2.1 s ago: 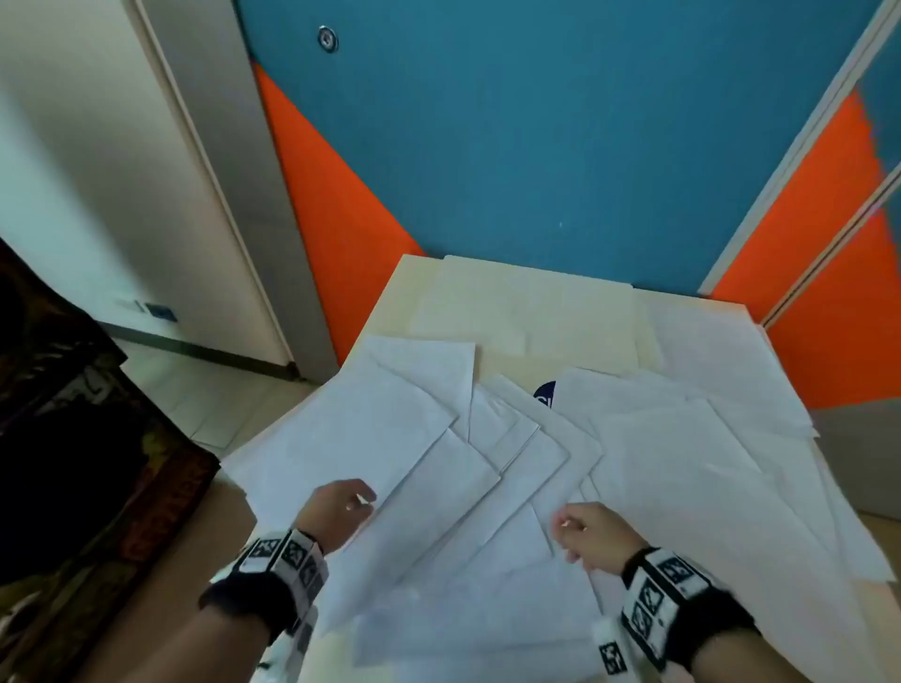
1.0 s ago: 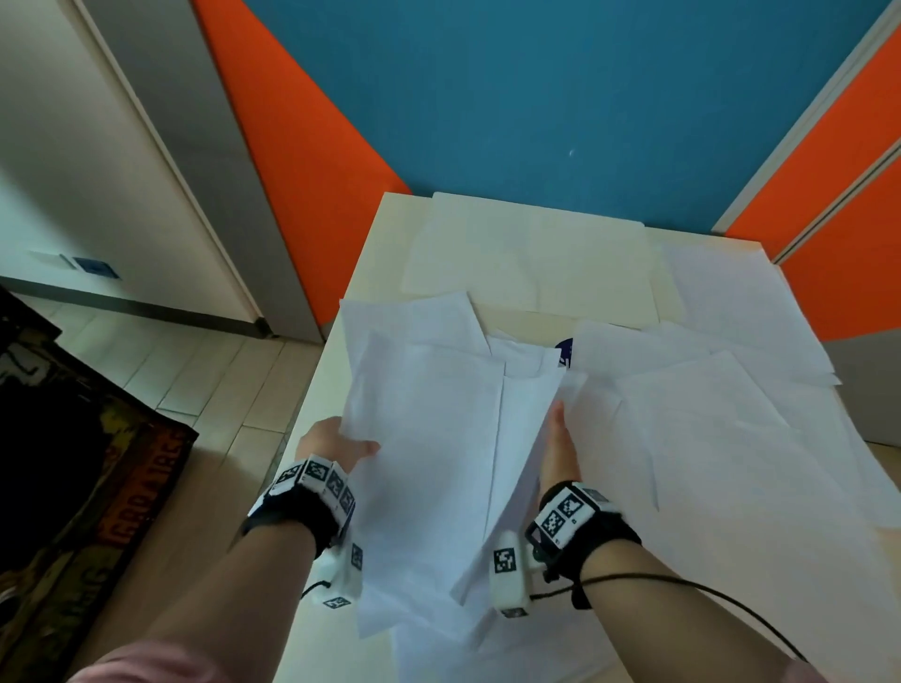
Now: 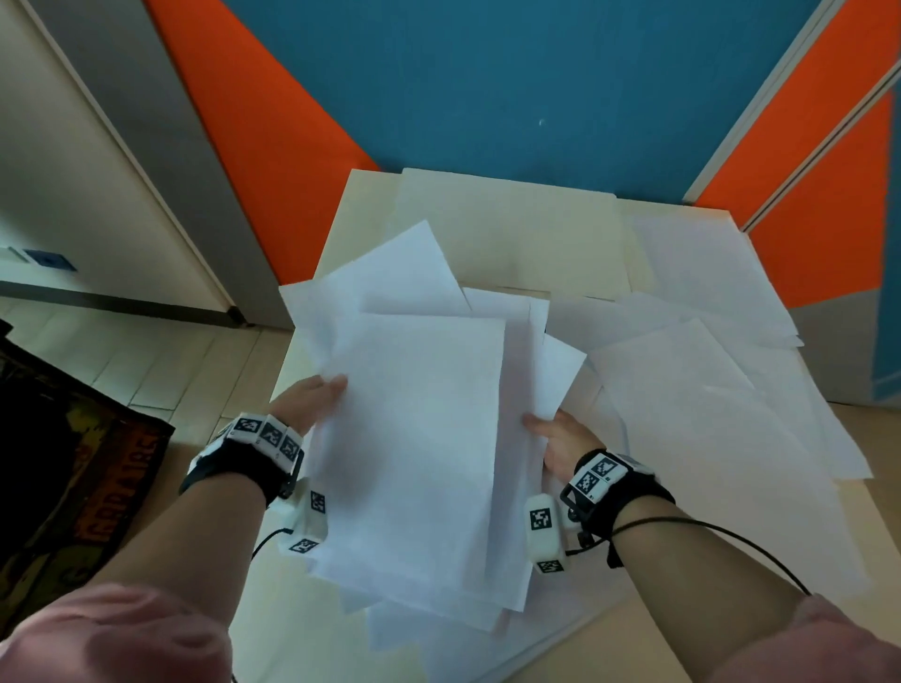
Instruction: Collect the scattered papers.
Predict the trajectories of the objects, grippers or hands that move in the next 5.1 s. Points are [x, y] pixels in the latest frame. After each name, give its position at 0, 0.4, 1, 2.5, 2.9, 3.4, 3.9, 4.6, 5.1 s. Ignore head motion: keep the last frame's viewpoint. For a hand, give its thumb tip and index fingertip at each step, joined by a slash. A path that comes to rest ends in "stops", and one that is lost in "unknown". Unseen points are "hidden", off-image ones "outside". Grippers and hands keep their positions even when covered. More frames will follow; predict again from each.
stack of white papers: [420, 437] [422, 451] [433, 410] [350, 412] [360, 412] [360, 414] [363, 416] [392, 394] [484, 438]
bunch of white sheets: hidden hidden hidden [501, 414] [506, 462] [495, 467] [486, 470] [607, 369] [493, 469]
left hand: [350, 378]/[346, 389] [380, 406]/[367, 402] [401, 414]/[392, 411] [303, 418]/[284, 433] [314, 416]/[291, 436] [313, 420]/[289, 441] [316, 421]/[287, 438] [341, 405]/[325, 410] [414, 414]/[415, 415]
right hand: [520, 419]/[515, 412] [511, 412]/[509, 403] [502, 382]/[511, 382] [550, 397]/[574, 353] [537, 502]/[614, 463] [547, 436]/[569, 413] [492, 446]/[501, 437] [700, 344]/[719, 322] [565, 422]/[543, 388]

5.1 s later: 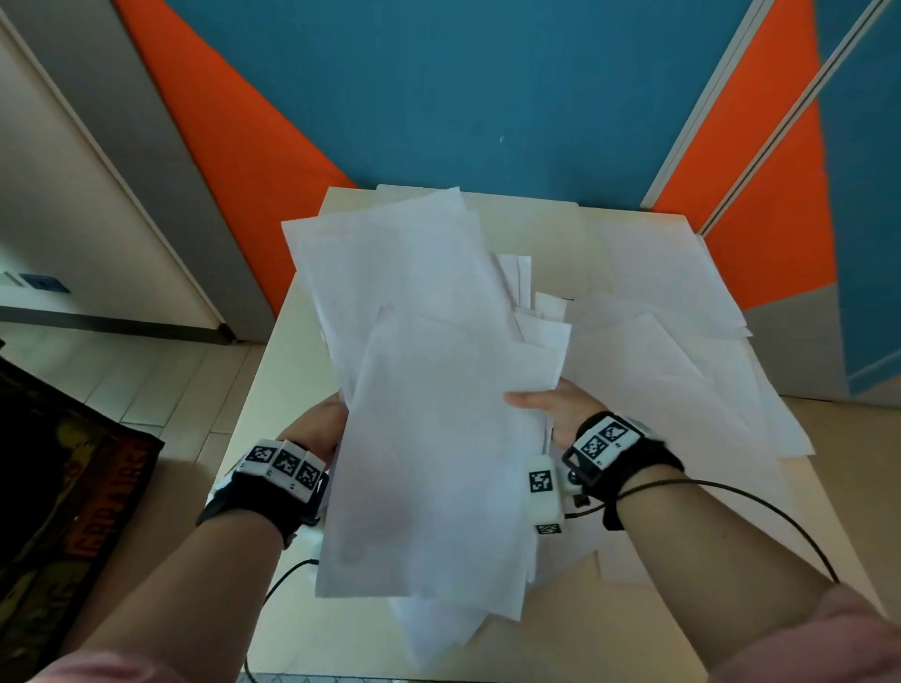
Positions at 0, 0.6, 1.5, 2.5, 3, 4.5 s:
stack of white papers: [429, 415] [386, 413] [365, 398] [347, 365] [418, 387] [459, 397]
bunch of white sheets: [450, 622] [450, 622] [493, 496] [507, 453] [416, 437] hidden
left hand: [374, 402]/[378, 405] [335, 408]/[323, 408] [318, 404]/[307, 403] [297, 373]/[283, 375] [370, 403]/[371, 406] [421, 396]/[403, 387]
right hand: [503, 399]/[496, 375] [494, 384]/[495, 370] [535, 498]/[579, 453] [590, 369]/[584, 347] [516, 347]/[513, 330] [577, 323]/[562, 345]

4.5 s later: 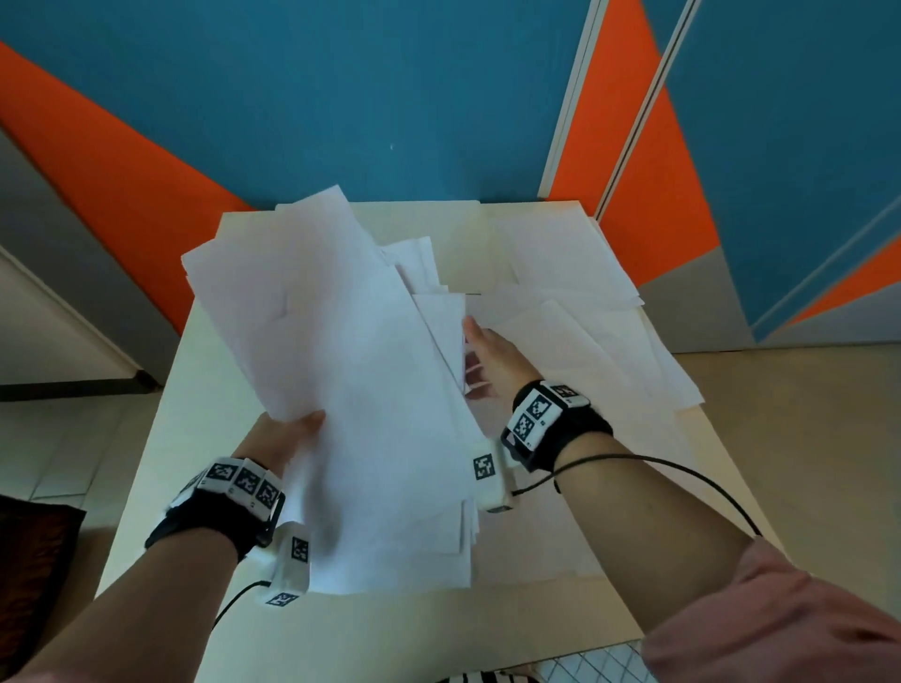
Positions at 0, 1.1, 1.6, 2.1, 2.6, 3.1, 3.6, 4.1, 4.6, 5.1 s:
stack of white papers: [369, 408] [385, 414] [388, 410] [361, 412] [417, 418] [405, 422] [383, 417] [342, 400] [312, 402] [297, 409]
bunch of white sheets: [577, 387] [561, 427] [545, 425] [588, 344] [437, 422] hidden hidden hidden hidden hidden
single white sheet: hidden hidden hidden [604, 360] [604, 360] [604, 360] [590, 378] [610, 294] [628, 227] [448, 354]
few white sheets: hidden hidden hidden [550, 331] [550, 331] [550, 331] [550, 331] [550, 331] [550, 331] [433, 349]
left hand: [326, 414]/[311, 408] [342, 427]/[317, 435] [343, 427]/[318, 433] [312, 431]/[287, 440] [352, 389]/[374, 412] [357, 426]/[338, 425] [342, 417]/[320, 422] [304, 392]/[275, 400] [264, 402]/[245, 412] [247, 415]/[230, 417]
right hand: [459, 319]/[455, 342] [596, 403]/[618, 381] [588, 410]/[595, 394] [647, 344]/[615, 329] [471, 395]/[472, 382] [517, 393]/[513, 385] [606, 398]/[666, 372] [635, 311]/[651, 314] [634, 266]/[648, 275] [472, 366]/[504, 355]

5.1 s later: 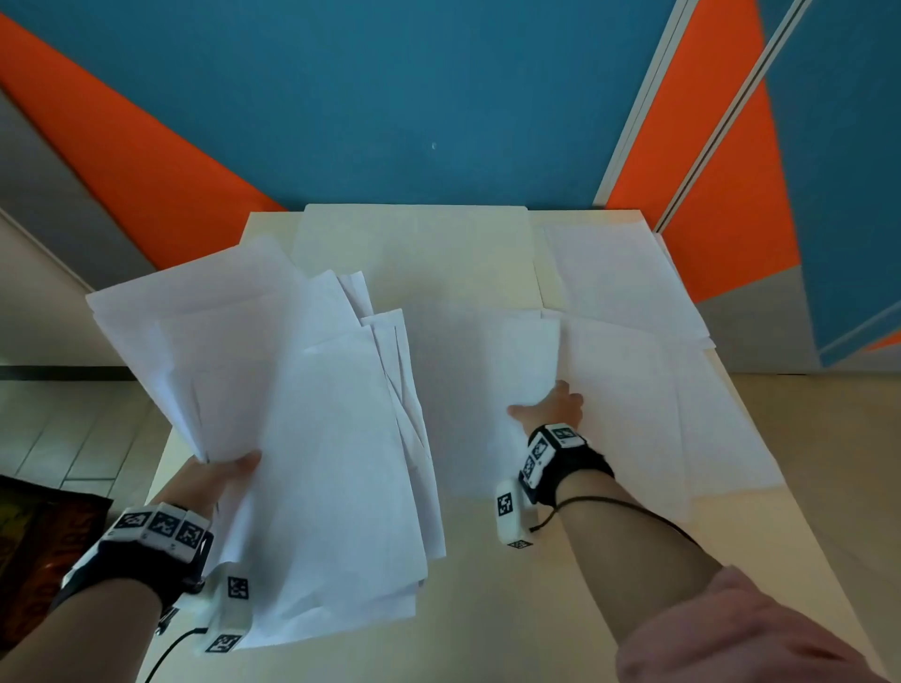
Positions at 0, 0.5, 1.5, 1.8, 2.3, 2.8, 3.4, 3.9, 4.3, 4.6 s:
stack of white papers: [315, 448] [329, 441] [374, 439] [384, 438] [392, 441] [401, 436] [464, 428] [398, 412] [394, 408] [380, 414]
single white sheet: [486, 394] [550, 396] [568, 429] [570, 424] [698, 309] [519, 420] hidden hidden hidden hidden
few white sheets: [472, 401] [545, 402] [570, 434] [577, 432] [722, 308] [519, 419] hidden hidden hidden hidden
bunch of white sheets: [676, 423] [676, 423] [676, 423] [676, 423] [676, 423] [676, 423] [676, 423] [602, 426] [577, 431] [557, 449]
left hand: [260, 458]/[243, 454] [279, 442]/[264, 445] [328, 444]/[314, 437] [337, 443]/[318, 439] [351, 443]/[321, 446] [384, 439]/[372, 431] [430, 450]/[397, 431] [346, 433]/[332, 424] [344, 433]/[326, 429] [330, 442]/[311, 438]
right hand: [512, 409]/[549, 395] [613, 415]/[634, 415] [626, 444]/[678, 392] [627, 441]/[647, 424] [727, 337]/[725, 336] [582, 430]/[573, 411] [515, 438]/[505, 419] [664, 432]/[717, 417] [642, 437]/[665, 425] [632, 451]/[641, 427]

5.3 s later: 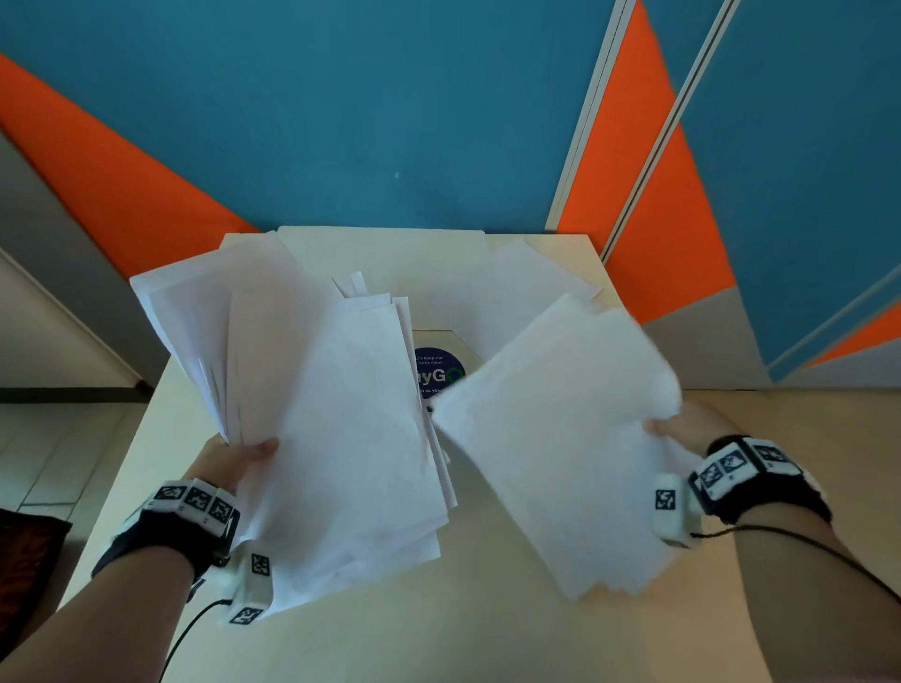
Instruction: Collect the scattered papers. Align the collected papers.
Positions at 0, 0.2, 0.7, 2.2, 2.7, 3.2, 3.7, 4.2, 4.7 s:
stack of white papers: [328, 423] [339, 417] [388, 409] [340, 362] [340, 363] [363, 368] [410, 378] [414, 256] [415, 327]
bunch of white sheets: [563, 437] [579, 363] [407, 394] hidden hidden hidden hidden hidden hidden
pair of white sheets: [507, 293] [507, 293] [507, 293] [497, 289] [504, 274] [461, 262] [410, 366] hidden hidden
left hand: [276, 442]/[257, 442] [285, 441]/[266, 437] [330, 414]/[325, 422] [293, 378]/[289, 372] [293, 381]/[286, 375] [324, 387]/[314, 376] [340, 358]/[371, 385] [387, 344]/[367, 321] [372, 383]/[366, 332]
right hand: [643, 424]/[648, 415] [638, 385]/[643, 365] [457, 419]/[462, 400] [520, 345]/[550, 332] [554, 345]/[550, 342] [497, 343]/[492, 343] [480, 416]/[485, 395] [486, 345]/[508, 329] [482, 384]/[484, 348]

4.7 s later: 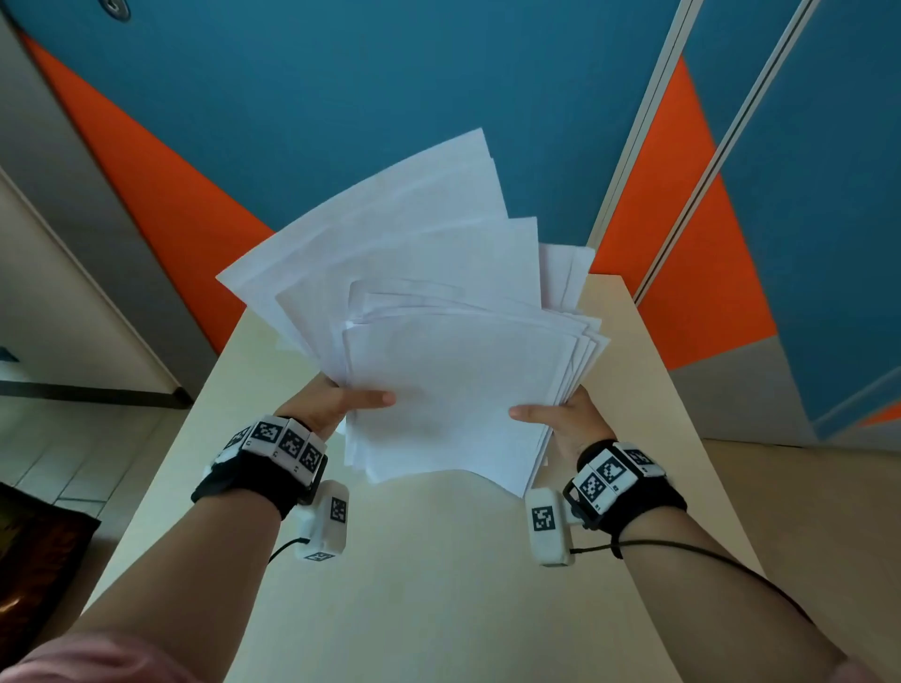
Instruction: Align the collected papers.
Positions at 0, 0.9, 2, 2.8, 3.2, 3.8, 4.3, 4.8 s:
stack of white papers: [448, 359] [446, 379] [439, 372] [450, 354] [447, 361] [457, 385] [455, 397] [457, 367]
left hand: [404, 412]/[400, 360] [389, 429]/[392, 376] [383, 399]/[383, 370] [397, 379]/[397, 346] [328, 252]/[338, 241] [484, 280]/[483, 274] [376, 321]/[309, 225] [409, 358]/[393, 333]
right hand: [509, 420]/[514, 384] [504, 435]/[518, 394] [544, 359]/[520, 340] [506, 392]/[516, 368] [504, 403]/[518, 378] [490, 407]/[513, 379] [505, 416]/[516, 387] [504, 386]/[520, 372]

